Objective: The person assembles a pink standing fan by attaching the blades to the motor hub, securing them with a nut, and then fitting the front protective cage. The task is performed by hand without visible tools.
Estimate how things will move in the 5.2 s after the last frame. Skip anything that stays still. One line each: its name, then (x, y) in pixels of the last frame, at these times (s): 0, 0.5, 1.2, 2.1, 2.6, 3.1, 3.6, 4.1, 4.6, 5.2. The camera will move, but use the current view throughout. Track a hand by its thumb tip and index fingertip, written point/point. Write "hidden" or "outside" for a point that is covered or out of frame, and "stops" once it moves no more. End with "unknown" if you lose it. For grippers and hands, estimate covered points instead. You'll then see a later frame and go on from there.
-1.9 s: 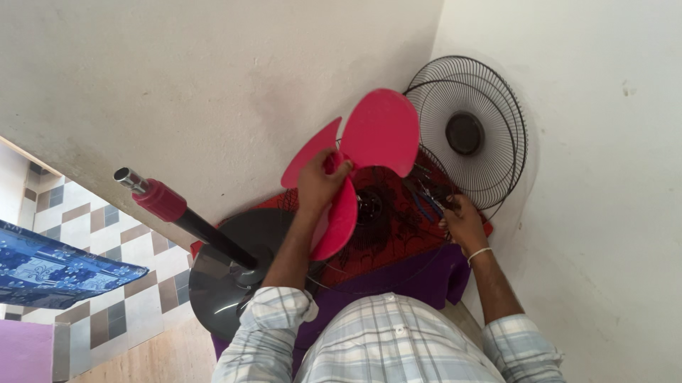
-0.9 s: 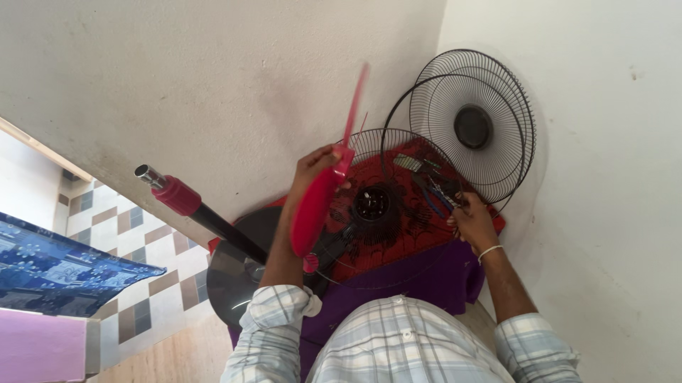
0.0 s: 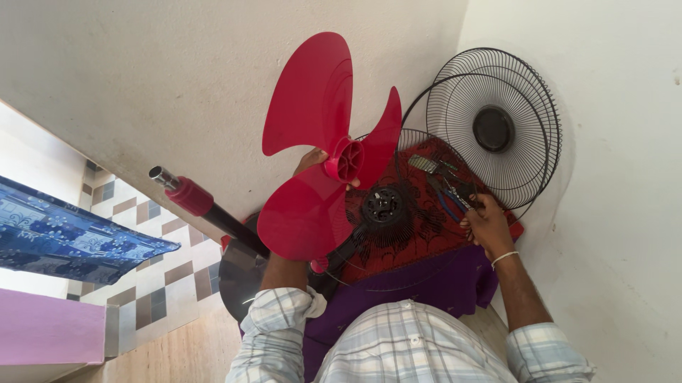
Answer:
pink three-blade fan propeller: (343, 163) (347, 166) (357, 166) (359, 165) (358, 172) (372, 182) (370, 185) (376, 187) stops
left hand: (324, 151)/(343, 158) (332, 148)/(342, 159) (346, 151)/(354, 143) (348, 176)/(356, 141) (357, 189)/(361, 154) (366, 193)/(374, 166) (370, 198)/(368, 171) (377, 202)/(373, 175) (381, 199)/(364, 171) (382, 202)/(366, 173)

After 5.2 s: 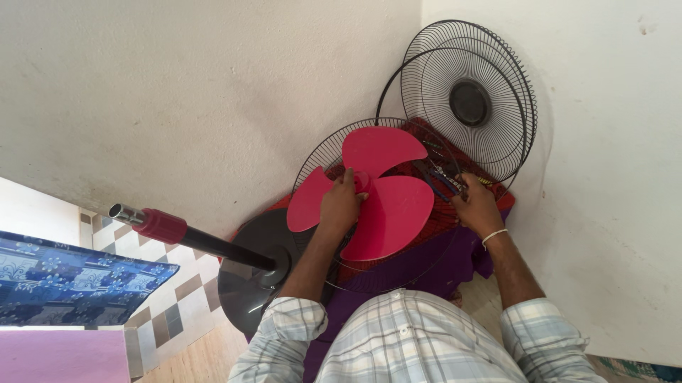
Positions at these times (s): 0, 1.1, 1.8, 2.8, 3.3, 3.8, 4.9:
left hand: (367, 195)/(347, 167) (359, 205)/(352, 169) (359, 208)/(354, 171) (365, 200)/(351, 170) stops

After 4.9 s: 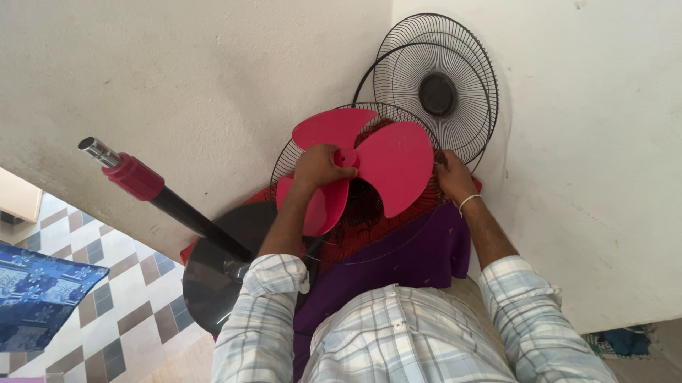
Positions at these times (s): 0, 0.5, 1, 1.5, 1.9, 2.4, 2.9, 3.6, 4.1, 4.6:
pink three-blade fan propeller: (346, 160) (349, 161) (347, 161) (348, 163) (349, 167) (354, 174) stops
left hand: (354, 175)/(337, 162) (357, 176)/(338, 162) (358, 174)/(337, 166) (360, 172)/(337, 164) (360, 181)/(339, 164) (366, 187)/(343, 169) (366, 190)/(343, 168) (362, 191)/(344, 162) (362, 190)/(348, 166) (358, 194)/(347, 173)
right hand: (438, 166)/(436, 164) (442, 170)/(438, 164) (439, 168)/(433, 164) (438, 168)/(433, 162) (439, 170)/(435, 164) (440, 177)/(437, 163) (439, 177)/(437, 165) (439, 180)/(437, 164) (444, 173)/(442, 170) (445, 212)/(440, 206)

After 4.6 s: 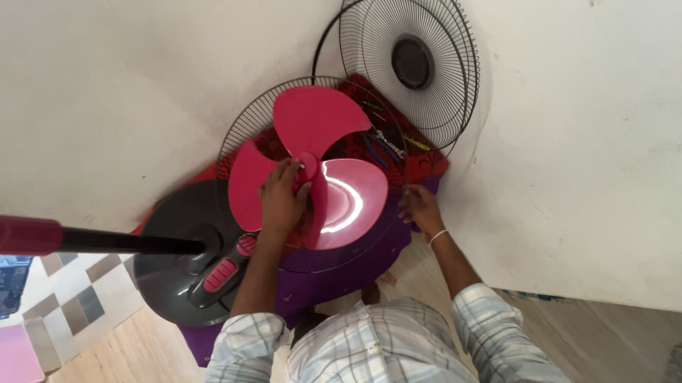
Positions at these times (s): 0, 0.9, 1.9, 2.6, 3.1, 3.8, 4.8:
left hand: (309, 185)/(296, 161) (306, 203)/(298, 178) (314, 208)/(309, 191) (311, 212)/(306, 196) (310, 204)/(305, 192) (314, 206)/(309, 191) (319, 181)/(303, 165)
right hand: (409, 198)/(404, 189) (388, 149)/(385, 134) (392, 128)/(399, 125) (393, 138)/(390, 133) (397, 154)/(390, 143) (404, 140)/(398, 130) (318, 171)/(304, 155)

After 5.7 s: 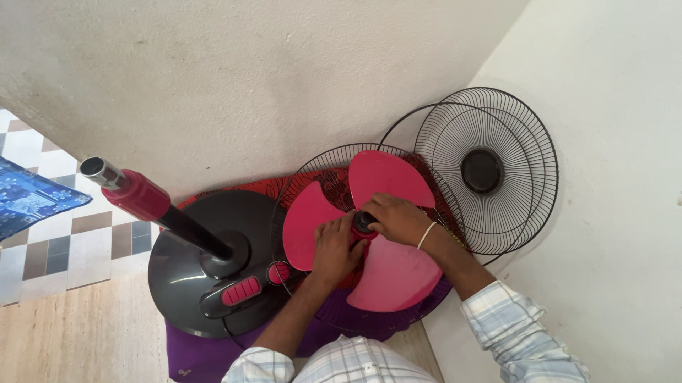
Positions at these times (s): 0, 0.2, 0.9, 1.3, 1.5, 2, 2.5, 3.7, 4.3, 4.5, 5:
left hand: (364, 243)/(351, 211) (364, 242)/(353, 212) (344, 242)/(335, 215) (336, 247)/(330, 220) (335, 252)/(330, 227) (332, 268)/(334, 237) (339, 262)/(340, 234) stops
right hand: (371, 229)/(366, 212) (372, 231)/(365, 213) (365, 236)/(374, 212) (360, 237)/(353, 213) (359, 228)/(352, 220) (346, 224)/(362, 199) (353, 223)/(377, 217) (354, 226)/(375, 215) (361, 233)/(373, 218) (362, 231)/(373, 218) (358, 228)/(363, 214)

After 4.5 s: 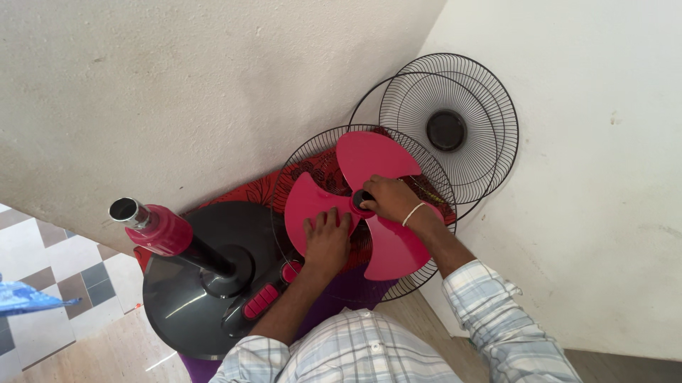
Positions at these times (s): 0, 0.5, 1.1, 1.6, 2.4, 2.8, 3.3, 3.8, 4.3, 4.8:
right hand: (362, 207)/(369, 193) (358, 205)/(360, 191) (351, 205)/(361, 182) (366, 203)/(353, 193) (368, 208)/(357, 204) (363, 208)/(353, 192) (360, 208)/(355, 194) (361, 209)/(353, 194) (367, 207)/(355, 201) (360, 209)/(354, 194)

